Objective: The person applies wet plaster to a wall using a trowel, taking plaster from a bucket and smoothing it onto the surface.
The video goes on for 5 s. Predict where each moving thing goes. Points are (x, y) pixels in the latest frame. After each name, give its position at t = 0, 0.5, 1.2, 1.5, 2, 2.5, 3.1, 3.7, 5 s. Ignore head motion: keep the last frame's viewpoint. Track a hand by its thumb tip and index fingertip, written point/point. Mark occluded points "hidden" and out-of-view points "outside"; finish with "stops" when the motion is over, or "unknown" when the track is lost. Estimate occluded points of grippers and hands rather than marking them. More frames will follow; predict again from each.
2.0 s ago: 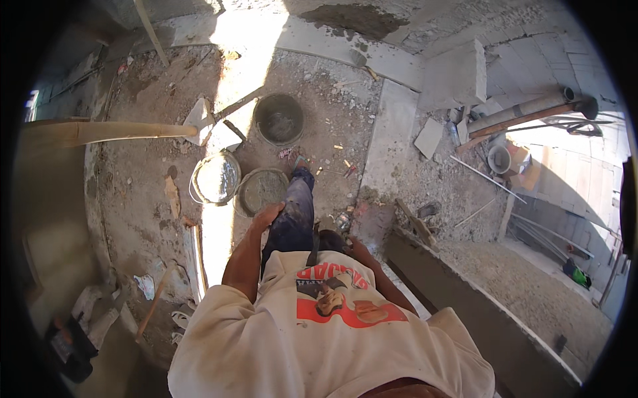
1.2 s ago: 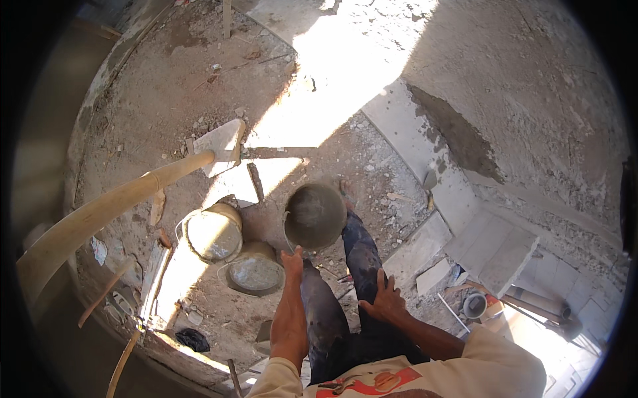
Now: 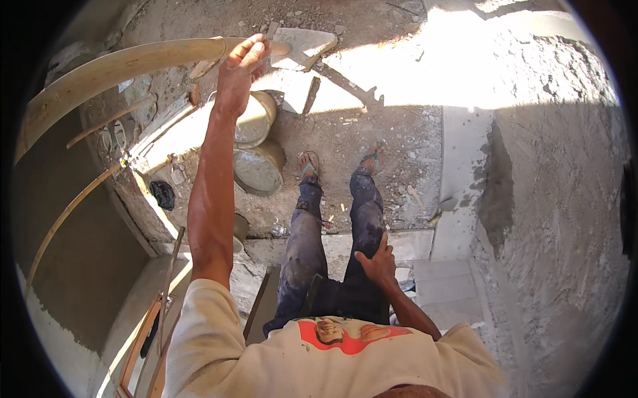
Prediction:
plaster bucket with a cracked rim: (258, 167) (258, 167) (255, 176) (280, 186) (381, 158) (403, 132) (387, 114) (406, 118) (399, 114)
metal trowel with a wooden handle: (446, 207) (446, 207) (446, 207) (446, 207) (446, 207) (446, 207) (446, 205) (428, 161) (398, 139)
left hand: (255, 49)/(258, 43) (236, 178)/(221, 172) (258, 205)/(247, 209) (272, 200)/(261, 206) (367, 170)/(353, 174) (394, 123)/(389, 128) (361, 99)/(362, 103) (369, 94)/(373, 101) (364, 96)/(367, 101)
right hand: (357, 256)/(388, 234) (345, 265)/(375, 242) (335, 266)/(367, 251) (346, 269)/(374, 258) (366, 274)/(382, 260) (411, 232)/(413, 231) (433, 214)/(438, 214) (435, 179)/(441, 178) (405, 155)/(411, 151)

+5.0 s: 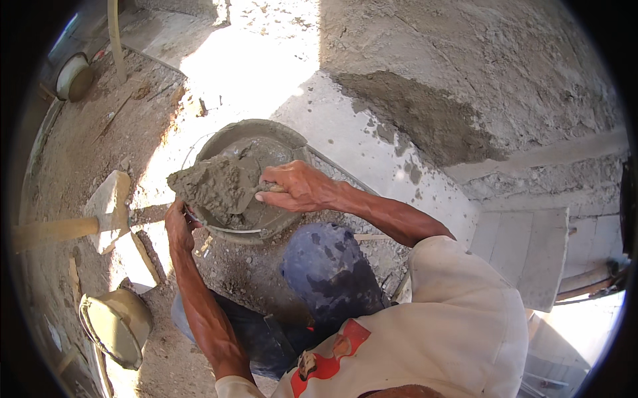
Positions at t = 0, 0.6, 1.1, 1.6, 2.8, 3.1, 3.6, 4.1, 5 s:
plaster bucket with a cracked rim: (251, 179) (241, 188) (282, 169) (281, 172) (266, 175) (271, 173) (274, 173) (251, 183) (274, 172)
metal trowel with a wooden handle: (227, 185) (381, 79) (306, 152) (290, 198) (343, 106) (311, 140) (281, 202) (239, 167) (303, 137)
left hand: (182, 193)/(194, 198) (177, 196)/(191, 196) (217, 164)/(229, 174) (217, 167)/(230, 173) (193, 179)/(206, 183) (202, 175)/(215, 181) (207, 174)/(219, 183) (177, 201)/(192, 198) (201, 180)/(216, 187)
right hand: (269, 197)/(275, 186) (396, 103)/(395, 110) (331, 167)/(336, 159) (317, 207)/(319, 199) (366, 137)/(369, 139) (343, 160)/(347, 152) (312, 210)/(314, 202) (285, 172)/(290, 176) (339, 159)/(337, 144)

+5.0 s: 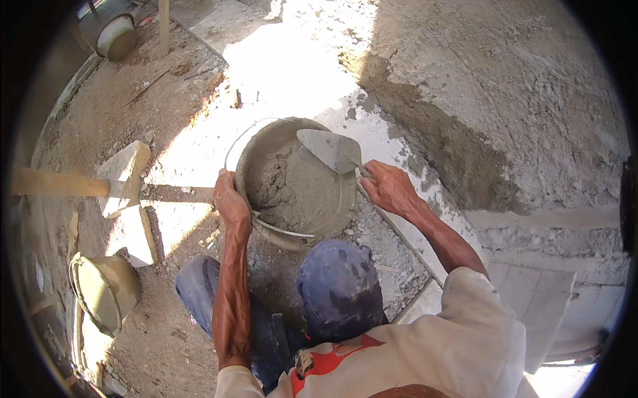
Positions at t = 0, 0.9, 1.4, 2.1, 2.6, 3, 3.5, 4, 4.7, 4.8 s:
plaster bucket with a cracked rim: (297, 181) (267, 205) (276, 204) (273, 192) (303, 189) (311, 194) (281, 185) (271, 189) (306, 188) (308, 189)
metal trowel with a wooden handle: (334, 152) (304, 11) (314, 20) (378, 103) (347, 152) (308, 206) (288, 202) (331, 132) (350, 161) (355, 157)
left hand: (221, 172)/(235, 183) (187, 209)/(201, 214) (194, 204)/(207, 209) (198, 196)/(209, 200) (238, 171)/(249, 180) (248, 179)/(260, 184) (209, 188)/(219, 195) (195, 196)/(209, 191) (241, 176)/(247, 186) (242, 176)/(251, 187)
right hand: (365, 183)/(366, 167) (302, 37)/(318, 27) (322, 46)/(332, 40) (365, 135)/(359, 140) (374, 175)/(383, 169) (327, 225)/(335, 219) (323, 228)/(332, 221) (367, 158)/(367, 166) (386, 182)/(389, 177) (383, 177)/(387, 173)

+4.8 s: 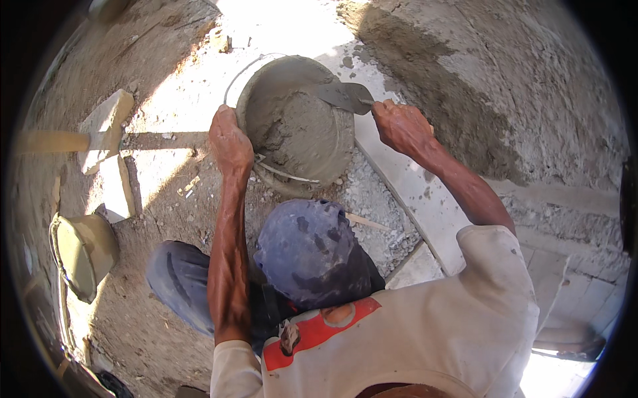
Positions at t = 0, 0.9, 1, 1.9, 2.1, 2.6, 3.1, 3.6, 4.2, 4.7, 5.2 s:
plaster bucket with a cracked rim: (296, 124) (266, 122) (270, 120) (271, 124) (270, 125) (267, 128) (268, 124) (267, 125) (257, 130) stops
metal trowel with a wooden handle: (349, 98) (255, 132) (230, 130) (388, 95) (403, 49) (371, 43) (391, 37) (351, 81) (132, 67) (120, 235) (125, 242)
left hand: (225, 108)/(234, 122) (181, 135)/(198, 134) (185, 135)/(201, 131) (177, 135)/(197, 135) (177, 136)/(197, 136) (177, 140)/(195, 133) (177, 136)/(196, 135) (187, 135)/(201, 138) (158, 149)/(158, 162) (166, 360)/(168, 359) outside
right hand: (379, 120)/(383, 117) (301, 151)/(306, 139) (290, 147)/(295, 134) (387, 117)/(388, 118) (397, 72)/(403, 72) (375, 74)/(382, 69) (385, 66)/(390, 60) (354, 102)/(354, 103) (180, 156)/(168, 125) (180, 250)/(166, 243) (169, 256)/(161, 244)

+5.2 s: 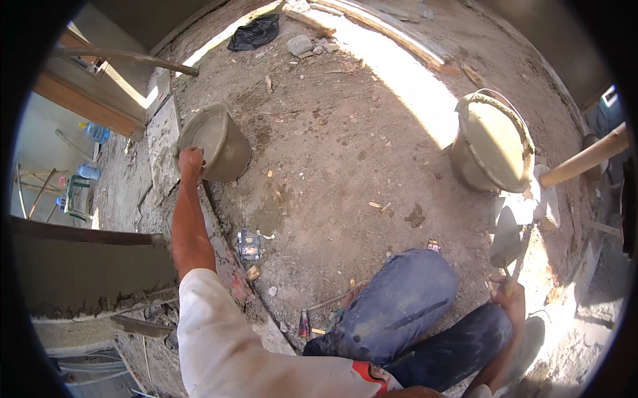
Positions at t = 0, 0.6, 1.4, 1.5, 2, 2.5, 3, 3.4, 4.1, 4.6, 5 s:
plaster bucket with a cracked rim: (523, 345) (523, 345) (523, 345) (523, 345) (523, 345) (523, 345) (523, 345) (523, 345) (514, 345) (519, 376) (517, 363)
metal trowel with a wooden handle: (506, 243) (501, 257) (498, 271) (489, 291) (471, 306) (463, 289) (455, 276) (512, 288) (518, 373) (512, 357) (507, 371)
plastic cup with a red label: hidden hidden (374, 112) (463, 178) (534, 337) (404, 146) (167, 126) hidden hidden hidden hidden
left hand: (201, 148)/(200, 150) (206, 151)/(211, 149) (351, 103)/(361, 80) (452, 165)/(459, 149) (539, 330)/(535, 339) (384, 146)/(390, 142) (161, 123)/(160, 118) (439, 162)/(440, 144) (540, 287)/(527, 291) (548, 332)/(535, 334) (545, 322)/(532, 327)
right hand: (492, 294)/(494, 280) (490, 308)/(493, 295) (477, 312)/(476, 305) (467, 330)/(466, 322) (451, 340)/(448, 333) (445, 323)/(448, 315) (437, 310)/(440, 303) (493, 325)/(486, 316) (502, 393)/(501, 393) (503, 368)/(502, 373) (496, 388)/(496, 392)

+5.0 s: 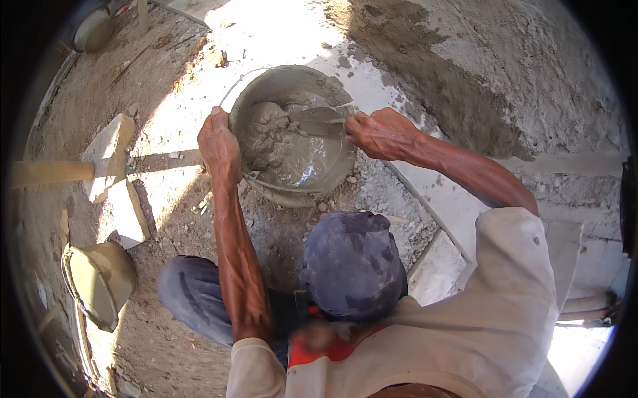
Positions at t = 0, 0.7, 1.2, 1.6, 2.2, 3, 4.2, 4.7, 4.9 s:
plaster bucket with a cracked rim: (293, 134) (302, 135) (308, 135) (298, 138) (303, 135) (303, 133) (301, 135) (298, 136) (295, 138)
metal trowel with a wooden handle: (321, 121) (316, 150) (293, 119) (314, 130) (289, 168) (299, 155) (329, 144) (286, 146) (313, 114)
left hand: (217, 107)/(232, 123) (233, 104)/(248, 123) (237, 105)/(251, 126) (223, 112)/(241, 129) (230, 111)/(247, 127) (231, 110)/(245, 127) (227, 109)/(245, 123) (221, 112)/(239, 124) (221, 111)/(241, 125)
right hand: (353, 135)/(362, 126) (344, 158)/(349, 146) (322, 102)/(331, 101) (365, 138)/(368, 129) (308, 164)/(318, 178) (329, 164)/(335, 154) (353, 154)/(362, 144) (320, 151)/(329, 170) (350, 129)/(358, 135)

